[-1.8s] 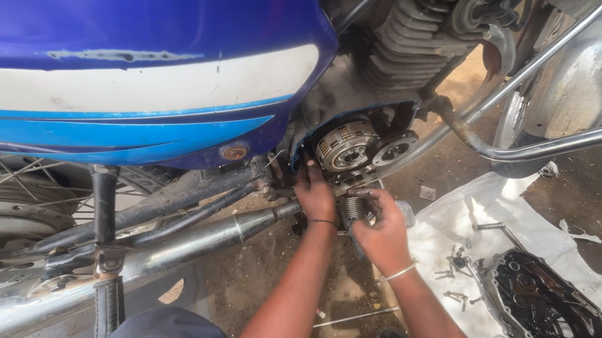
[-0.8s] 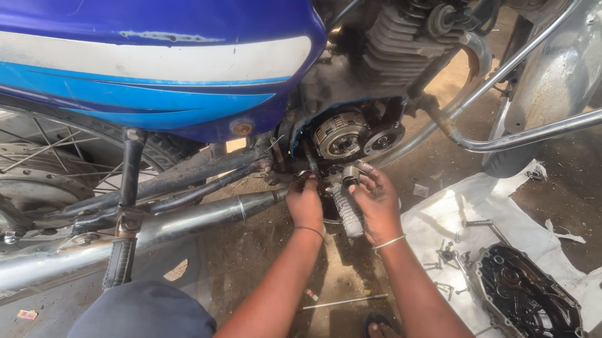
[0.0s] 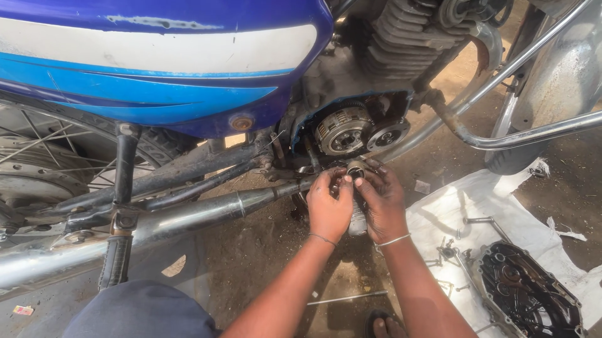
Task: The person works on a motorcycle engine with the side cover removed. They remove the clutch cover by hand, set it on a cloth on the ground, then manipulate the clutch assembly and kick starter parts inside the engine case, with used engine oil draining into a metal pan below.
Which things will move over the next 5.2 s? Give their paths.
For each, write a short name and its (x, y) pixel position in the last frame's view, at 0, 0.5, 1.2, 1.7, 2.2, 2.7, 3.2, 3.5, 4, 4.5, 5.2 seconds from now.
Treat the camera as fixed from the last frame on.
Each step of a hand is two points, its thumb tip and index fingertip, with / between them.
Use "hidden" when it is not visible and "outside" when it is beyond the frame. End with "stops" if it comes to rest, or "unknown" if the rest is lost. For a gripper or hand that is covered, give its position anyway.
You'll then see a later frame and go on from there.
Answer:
coiled metal kick starter spring: (356, 170) (355, 172) (356, 172) (351, 175) (350, 178) (353, 174) (348, 174) (348, 175) (350, 175) (353, 175) (367, 176)
left hand: (346, 177)/(343, 172) (351, 182)/(345, 162) (354, 188)/(346, 161) (351, 189)/(340, 164) (311, 157)/(312, 157) (319, 145)/(315, 135) (315, 147)/(311, 136) (314, 149)/(313, 136) (316, 149)/(311, 142) (317, 147)/(311, 143) (322, 151)/(334, 155)
right hand: (357, 182)/(368, 161) (358, 185)/(367, 160) (360, 185)/(363, 162) (357, 185)/(364, 159) (354, 188)/(364, 157) (356, 188)/(366, 156) (353, 188)/(363, 157) (352, 190)/(364, 158) (353, 189)/(366, 158) (355, 190)/(368, 157) (370, 191)/(384, 157)

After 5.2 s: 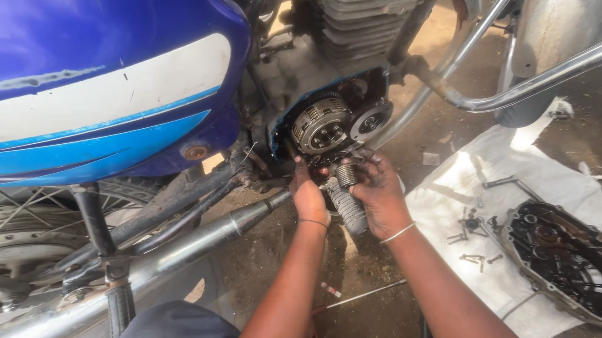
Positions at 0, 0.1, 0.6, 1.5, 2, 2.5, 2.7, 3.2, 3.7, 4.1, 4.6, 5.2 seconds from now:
coiled metal kick starter spring: (346, 175) (347, 175) (335, 185) (303, 188) (316, 188) (313, 189) (311, 188) (311, 187) (310, 185) (313, 186) (310, 196) (309, 201)
left hand: (296, 157)/(313, 157) (296, 158)/(313, 158) (301, 178)/(318, 189) (312, 191)/(292, 183) (309, 189)/(303, 183) (306, 178)/(307, 187) (302, 177)/(305, 184) (302, 175)/(307, 180) (298, 173)/(300, 179) (299, 172)/(302, 178) (298, 181)/(302, 190) (302, 185)/(302, 191)
right hand: (352, 189)/(361, 150) (353, 190)/(361, 149) (334, 196)/(344, 159) (302, 207)/(311, 179) (312, 191)/(305, 185) (313, 202)/(317, 181) (312, 200)/(316, 178) (308, 197)/(316, 173) (303, 198)/(319, 177) (309, 198)/(320, 174) (309, 207)/(319, 182) (309, 214)/(320, 193)

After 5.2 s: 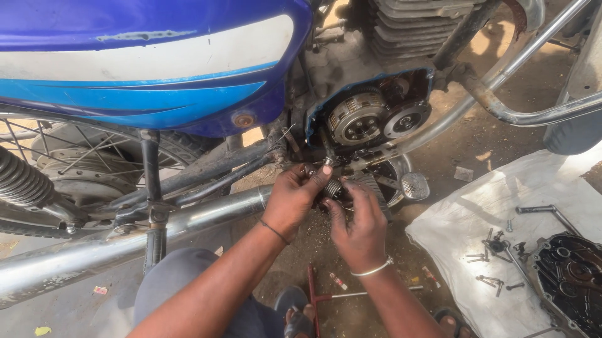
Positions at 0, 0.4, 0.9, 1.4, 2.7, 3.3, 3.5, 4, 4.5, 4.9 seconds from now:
coiled metal kick starter spring: (332, 186) (327, 190) (320, 202) (319, 200) (308, 209) (311, 207) (308, 202) (312, 204) (312, 198) (310, 198)
black cylindrical spring guide sleeve: hidden hidden hidden hidden (319, 214) (323, 214) (321, 208) (326, 208) (329, 203) (333, 206)
left hand: (328, 170)/(327, 177) (322, 167)/(322, 178) (319, 170)/(323, 178) (309, 162)/(322, 176) (308, 164)/(313, 183) (310, 166)/(316, 184) (304, 160)/(312, 178) (303, 161)/(313, 180) (294, 156)/(307, 171) (295, 157)/(307, 175)
right hand: (330, 198)/(345, 180) (327, 202)/(339, 181) (315, 214)/(330, 193) (314, 211)/(325, 192) (321, 216)/(329, 210) (325, 227)/(334, 211) (315, 232)/(324, 214) (321, 221)/(319, 214) (336, 209)/(337, 209) (337, 218)/(345, 214)

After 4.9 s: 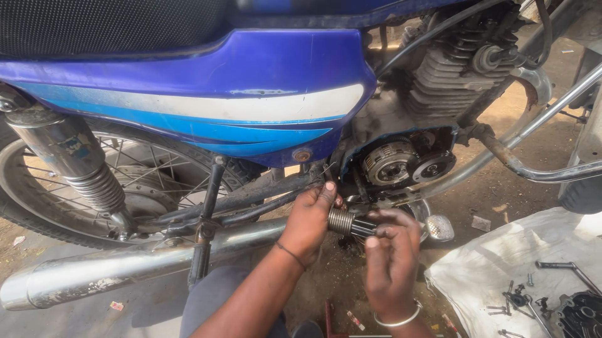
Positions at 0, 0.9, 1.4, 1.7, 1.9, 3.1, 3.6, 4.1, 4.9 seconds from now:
coiled metal kick starter spring: (340, 222) (301, 190) (345, 216) (342, 219) (345, 220) (334, 215) (332, 220) (357, 230) (364, 194)
black cylindrical spring guide sleeve: (364, 228) (399, 228) (362, 231) (356, 230) (360, 229) (375, 224) (363, 233) (365, 237) hidden
left hand: (331, 184)/(339, 201) (280, 168)/(292, 177) (333, 191)/(348, 197) (335, 194)/(346, 202) (337, 196)/(347, 205) (335, 193)/(336, 202) (323, 185)/(334, 207) (359, 214)/(356, 227) (350, 193)/(356, 199)
right hand: (368, 238)/(374, 236) (401, 245)/(413, 244) (354, 247)/(372, 224) (354, 247)/(368, 223) (358, 245)/(371, 225) (369, 237)/(380, 225) (360, 244)/(366, 226) (347, 237)/(352, 228) (360, 200)/(373, 199)

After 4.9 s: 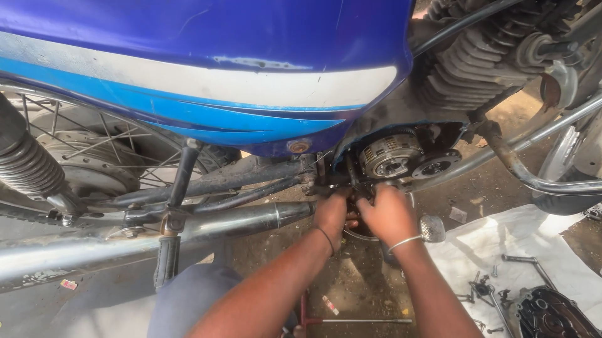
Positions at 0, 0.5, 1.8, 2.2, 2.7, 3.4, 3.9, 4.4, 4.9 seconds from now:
coiled metal kick starter spring: (365, 192) (366, 195) (362, 190) (361, 186) (357, 186) (357, 186) (358, 196) (361, 211) (375, 212)
left hand: (349, 190)/(355, 197) (349, 186)/(350, 185) (350, 167)/(361, 166) (347, 171)/(362, 174) (345, 168)/(355, 169) (339, 183)/(356, 187) (340, 188)/(349, 179) (349, 176)/(350, 171) (346, 174)/(353, 174)
right hand: (360, 200)/(374, 199) (357, 203)/(369, 192) (360, 193)/(367, 187) (361, 190)/(367, 188) (358, 190)/(364, 181) (349, 191)/(367, 186) (354, 202)/(369, 198) (361, 213)/(373, 208) (381, 209)/(377, 208)

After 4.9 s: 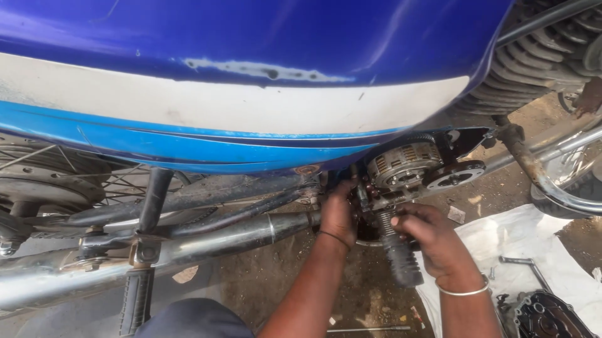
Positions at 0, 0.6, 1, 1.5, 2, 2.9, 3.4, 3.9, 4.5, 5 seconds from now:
coiled metal kick starter spring: (388, 223) (384, 218) (380, 217) (382, 212) (390, 210) (379, 220) (395, 214) (382, 212) (370, 200) (367, 200)
left hand: (355, 180)/(363, 178) (357, 179)/(368, 179) (358, 173)/(369, 175) (362, 170)/(366, 171) (365, 168)/(365, 166) (366, 215)/(374, 220) (362, 192)/(367, 196) (363, 185)/(365, 187) (356, 187)/(358, 182) (355, 182)/(364, 181)
right hand: (398, 222)/(389, 218) (390, 220)/(386, 216) (388, 217)/(382, 216) (393, 213)/(383, 207) (398, 212)/(386, 205) (379, 216)/(380, 213) (381, 214)/(385, 203) (377, 221)/(384, 202) (368, 215)/(373, 188) (368, 215)/(367, 190)

